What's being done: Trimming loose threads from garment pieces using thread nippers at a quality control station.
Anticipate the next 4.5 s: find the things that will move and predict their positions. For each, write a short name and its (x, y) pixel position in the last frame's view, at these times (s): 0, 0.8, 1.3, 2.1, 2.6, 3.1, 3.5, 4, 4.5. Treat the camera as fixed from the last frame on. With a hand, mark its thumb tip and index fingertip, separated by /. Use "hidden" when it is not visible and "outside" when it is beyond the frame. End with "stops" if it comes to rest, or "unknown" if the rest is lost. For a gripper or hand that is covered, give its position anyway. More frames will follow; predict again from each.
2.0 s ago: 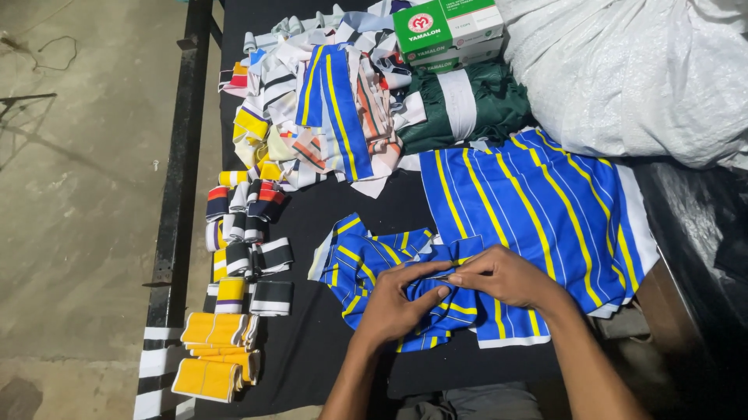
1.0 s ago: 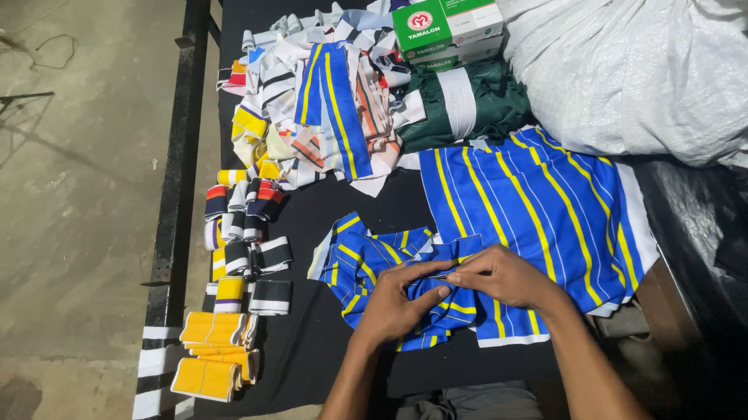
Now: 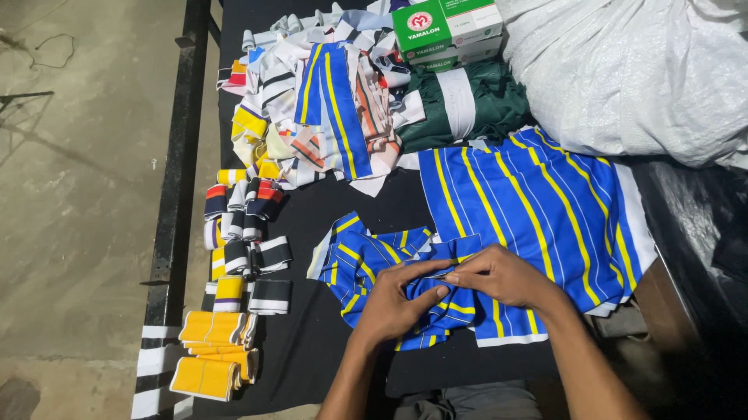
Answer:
right hand: (457, 277)/(440, 279) (456, 278)/(439, 280) (454, 278)/(438, 280) (451, 279)/(442, 293) (448, 277)/(457, 303) (446, 276)/(463, 304) (450, 277)/(457, 301) (449, 277)/(460, 302) (447, 277)/(469, 305)

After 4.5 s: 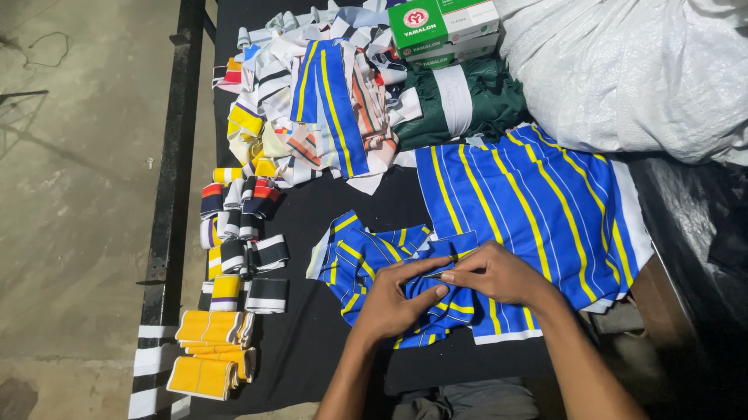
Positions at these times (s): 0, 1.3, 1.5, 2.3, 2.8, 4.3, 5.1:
red-handled thread nippers: (446, 274) (468, 245) (478, 243) (491, 232) (503, 230) (457, 266) (453, 266)
left hand: (445, 291)/(451, 259) (418, 269)/(428, 235) (417, 269)/(420, 263) (385, 269)/(408, 239) (411, 273)/(420, 266) (425, 275)/(425, 244) (429, 276)/(435, 248)
right hand: (444, 275)/(466, 302) (440, 256)/(438, 253) (449, 253)/(448, 259) (467, 240)/(464, 238) (481, 241)/(475, 237) (454, 271)/(440, 269) (454, 268)/(438, 264)

